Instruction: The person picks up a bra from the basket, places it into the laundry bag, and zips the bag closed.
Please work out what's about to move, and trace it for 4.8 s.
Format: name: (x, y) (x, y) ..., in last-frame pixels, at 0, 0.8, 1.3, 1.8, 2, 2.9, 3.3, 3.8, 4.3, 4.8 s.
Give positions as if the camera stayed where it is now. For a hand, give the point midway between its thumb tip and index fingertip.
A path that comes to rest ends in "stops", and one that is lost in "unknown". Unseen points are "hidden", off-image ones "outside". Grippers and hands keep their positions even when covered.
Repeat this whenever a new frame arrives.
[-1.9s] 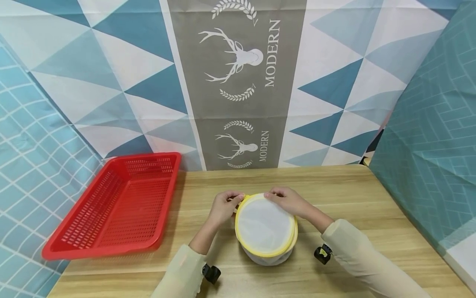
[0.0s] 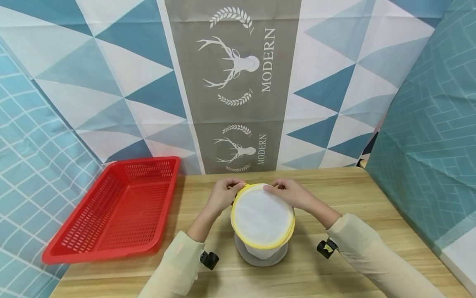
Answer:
right hand: (262, 191) (264, 189) (255, 188) (252, 192) (253, 192) (255, 192) (256, 193) (257, 194) (255, 192) (253, 195)

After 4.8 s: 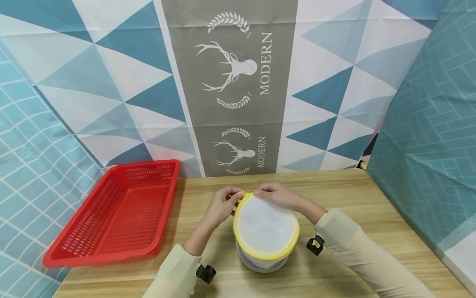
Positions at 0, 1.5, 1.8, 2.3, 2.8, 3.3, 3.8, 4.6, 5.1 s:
white mesh laundry bag with yellow trim: (266, 232) (265, 231) (265, 231) (264, 230) (260, 226) (259, 226) (260, 222) (257, 229) (262, 231)
left hand: (239, 195) (237, 197) (238, 196) (237, 194) (233, 191) (232, 191) (232, 187) (237, 188) (242, 190)
right hand: (252, 198) (251, 196) (249, 196) (257, 198) (265, 204) (266, 210) (268, 206) (270, 204) (258, 195)

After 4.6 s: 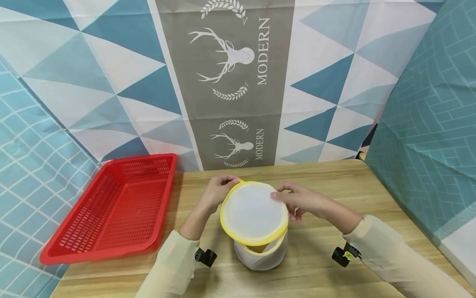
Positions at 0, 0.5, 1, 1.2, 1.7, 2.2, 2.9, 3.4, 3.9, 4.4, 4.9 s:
white mesh laundry bag with yellow trim: (256, 223) (261, 225) stops
right hand: (269, 197) (257, 189) (259, 188) (260, 188) (250, 189) (252, 190) (249, 191) (248, 191) (251, 190) (247, 192) (250, 189)

